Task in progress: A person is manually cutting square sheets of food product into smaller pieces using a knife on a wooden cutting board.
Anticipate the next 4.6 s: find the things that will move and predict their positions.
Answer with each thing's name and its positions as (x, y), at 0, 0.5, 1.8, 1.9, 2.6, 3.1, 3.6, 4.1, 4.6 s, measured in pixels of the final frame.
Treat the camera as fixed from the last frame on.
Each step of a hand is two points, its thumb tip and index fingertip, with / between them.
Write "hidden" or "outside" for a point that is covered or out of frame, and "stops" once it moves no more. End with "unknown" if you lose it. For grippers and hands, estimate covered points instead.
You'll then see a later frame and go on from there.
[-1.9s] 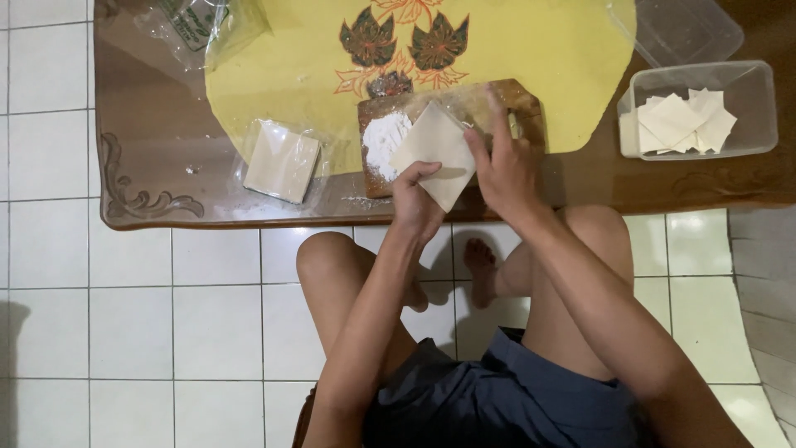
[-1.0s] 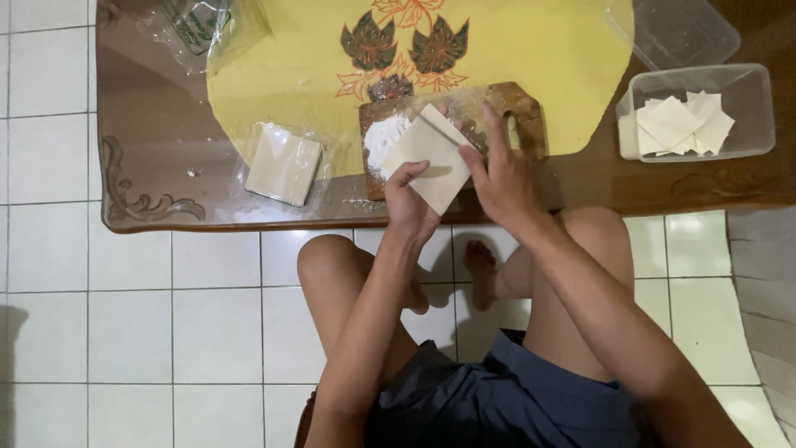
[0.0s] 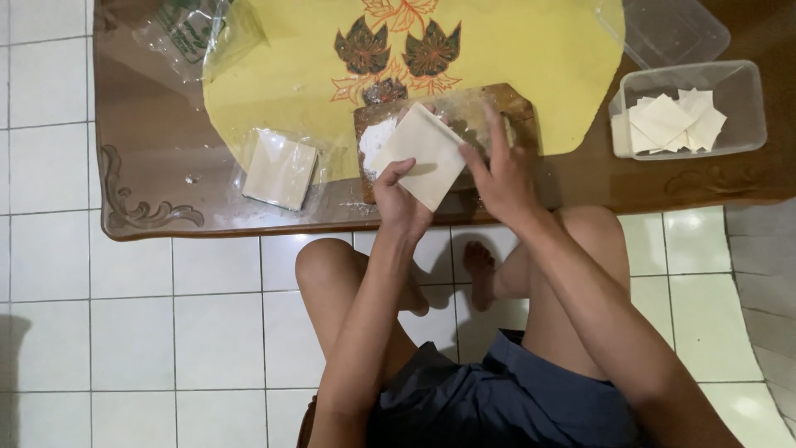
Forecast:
black-handled knife: (453, 138) (454, 137) (439, 161) (459, 133) (446, 151) (431, 164) (446, 159) (452, 135) (465, 132)
left hand: (412, 158)/(424, 140) (408, 159)/(414, 136) (414, 164)/(421, 143) (415, 159)/(424, 138) (418, 158)/(431, 138) (424, 161)/(436, 141) (430, 165)/(437, 149) (430, 159)/(435, 146) (419, 155)/(432, 139)
right hand: (461, 142)/(482, 100) (460, 140)/(483, 99) (438, 161)/(457, 114) (464, 130)/(488, 91) (443, 147)/(463, 105) (437, 168)/(450, 117) (444, 155)/(462, 102) (459, 136)/(478, 88) (461, 136)/(482, 93)

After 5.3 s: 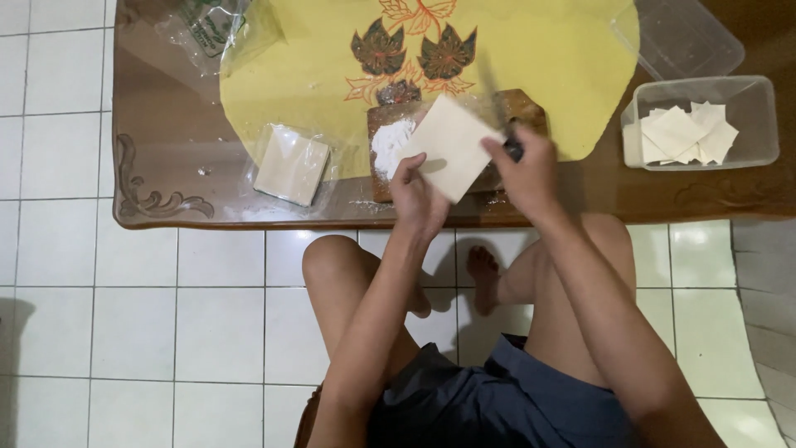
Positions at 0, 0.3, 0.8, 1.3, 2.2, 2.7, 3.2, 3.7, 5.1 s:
square dough sheet: (450, 147) (443, 135) (437, 141) (456, 142) (435, 140) (455, 148) (458, 145) (456, 148) (446, 164)
black-handled knife: (502, 118) (459, 181) (497, 136) (537, 117) (475, 154) (451, 166) (462, 144) (463, 137) (468, 131)
left hand: (427, 145)/(438, 129) (411, 148)/(446, 128) (429, 146)/(440, 135) (408, 137)/(440, 123) (377, 146)/(425, 121) (453, 171)/(450, 146) (452, 168)/(452, 147) (455, 166)/(457, 143) (447, 170)/(453, 150)
right hand: (478, 139)/(495, 154) (454, 174)/(457, 173) (483, 149)/(491, 142) (500, 139)/(505, 135) (451, 181)/(469, 189) (463, 171)/(481, 142) (470, 143)/(501, 90) (470, 131)/(491, 95) (472, 131)/(486, 103)

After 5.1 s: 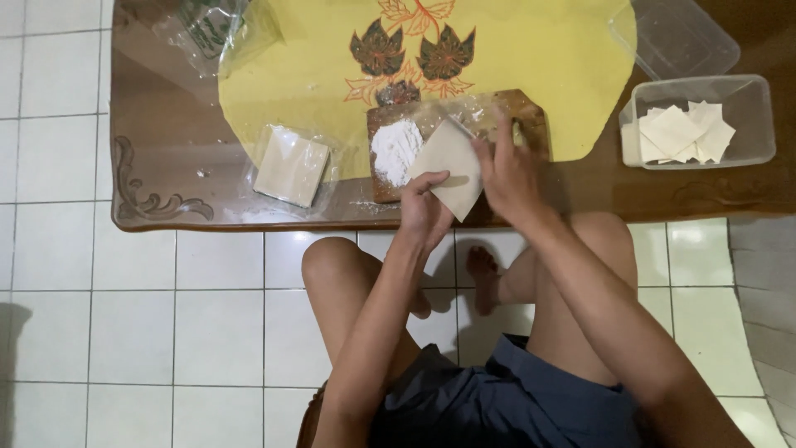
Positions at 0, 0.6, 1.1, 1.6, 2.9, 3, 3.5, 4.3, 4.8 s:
square dough sheet: (448, 167) (447, 166) (451, 166) (453, 161) (456, 166) (457, 165) (459, 147) (447, 155) (448, 161)
black-handled knife: (470, 134) (462, 144) (475, 134) (477, 125) (481, 122) (481, 120) (522, 120) (510, 126) (458, 154)
left hand: (448, 173)/(454, 153) (446, 169)/(457, 153) (453, 169)/(456, 149) (457, 156)/(455, 128) (453, 171)/(448, 116) (450, 170)/(446, 118) (457, 178)/(457, 139) (445, 149)/(450, 124) (446, 165)/(455, 145)
right hand: (474, 134)/(487, 106) (469, 143)/(478, 113) (482, 132)/(488, 104) (487, 126)/(503, 103) (491, 131)/(506, 107) (496, 122)/(513, 97) (491, 140)/(495, 125) (511, 133)/(517, 142) (462, 162)/(486, 153)

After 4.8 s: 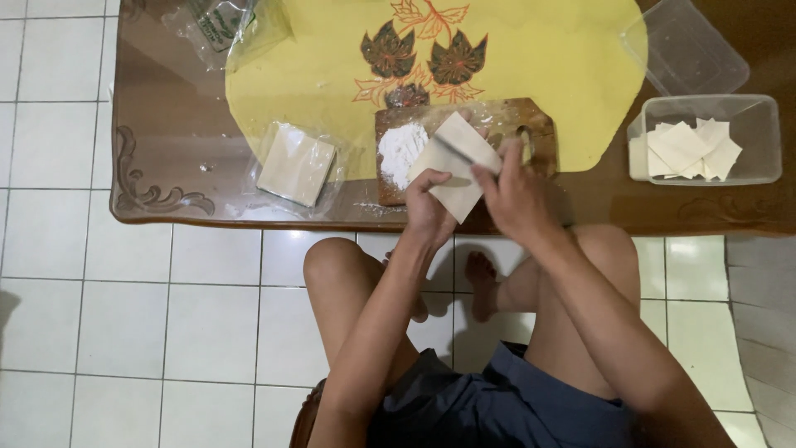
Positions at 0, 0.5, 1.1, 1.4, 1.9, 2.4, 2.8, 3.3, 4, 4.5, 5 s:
square dough sheet: (455, 165) (453, 168) (453, 169) (453, 168) (454, 169) (443, 158) (443, 160) (443, 162) (475, 148) (461, 157) (437, 153)
black-handled knife: (466, 159) (460, 158) (476, 148) (475, 137) (477, 142) (448, 172) (481, 142) (463, 166) (545, 115) (526, 128) (468, 170)
left hand: (453, 169)/(463, 149) (449, 174)/(465, 156) (448, 172)/(463, 154) (450, 174)/(464, 157) (448, 176)/(463, 157) (438, 160)/(450, 141) (435, 167)/(442, 144) (432, 142)/(443, 117) (457, 174)/(451, 126) (456, 157)/(466, 152) (422, 124)/(440, 117)
right hand: (470, 167)/(494, 159) (467, 164)/(490, 157) (475, 154)/(498, 150) (483, 144)/(502, 141) (482, 145)/(499, 142) (456, 177)/(478, 174) (486, 143)/(501, 140) (457, 170)/(485, 160) (506, 139)/(541, 113) (520, 131)/(513, 139) (470, 174)/(491, 166)

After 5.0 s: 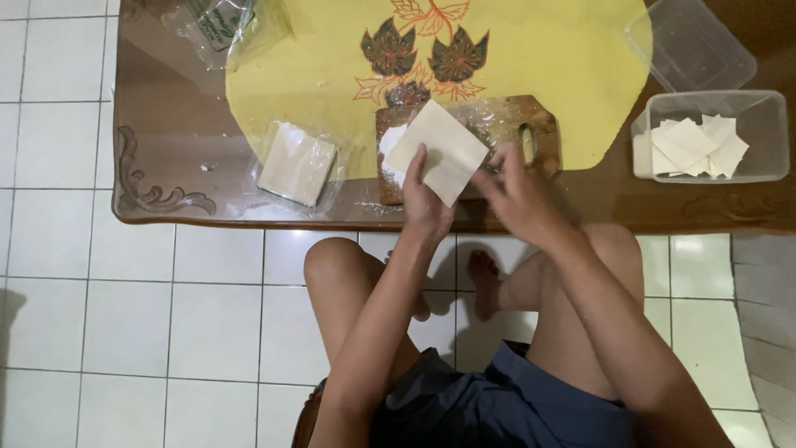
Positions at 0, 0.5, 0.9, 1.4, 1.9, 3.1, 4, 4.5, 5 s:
square dough sheet: (438, 152) (447, 152) (443, 158) (443, 153) (488, 147) (449, 142) (448, 145) (462, 143) (458, 144)
black-handled knife: (469, 168) (473, 152) (458, 166) (485, 131) (578, 109) (469, 155) (490, 125) (470, 178) (488, 151)
left hand: (423, 123)/(441, 115) (419, 130)/(454, 117) (418, 136)/(454, 114) (422, 139)/(445, 133) (463, 161)/(483, 141) (412, 138)/(448, 121) (412, 131)/(451, 121) (434, 146)/(464, 144) (449, 158)/(456, 150)
right hand: (471, 172)/(492, 164) (473, 158)/(495, 157) (462, 167)/(491, 151) (498, 141)/(505, 150) (526, 126)/(537, 121) (482, 154)/(500, 158) (503, 131)/(501, 130) (470, 174)/(464, 168) (498, 158)/(499, 175)

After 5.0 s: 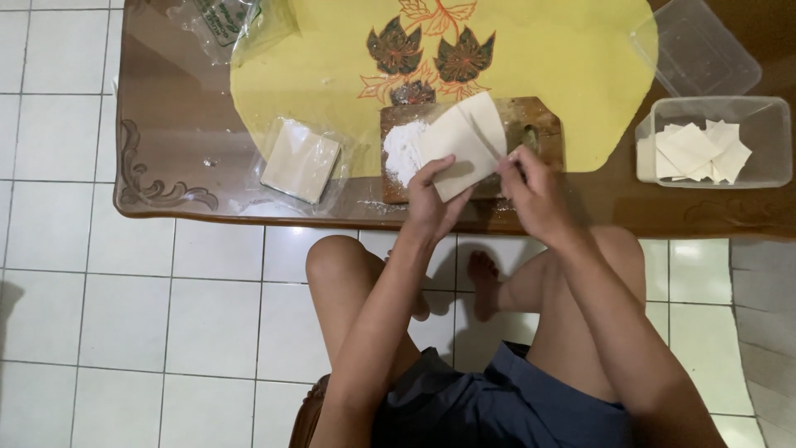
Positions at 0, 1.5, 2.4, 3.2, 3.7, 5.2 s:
square dough sheet: (463, 144) (441, 138) (437, 147) (447, 156) (461, 151) (447, 143)
black-handled knife: (494, 152) (476, 146) (469, 150) (489, 130) (513, 136) (459, 166)
left hand: (454, 158)/(460, 150) (451, 162)/(456, 145) (449, 169)/(459, 153) (451, 167)/(460, 155) (477, 186)/(476, 175) (447, 165)/(452, 165)
right hand: (504, 159)/(504, 176) (490, 144)/(521, 103) (480, 149)/(503, 115) (498, 136)/(506, 118) (487, 152)/(490, 160) (472, 158)/(517, 106)

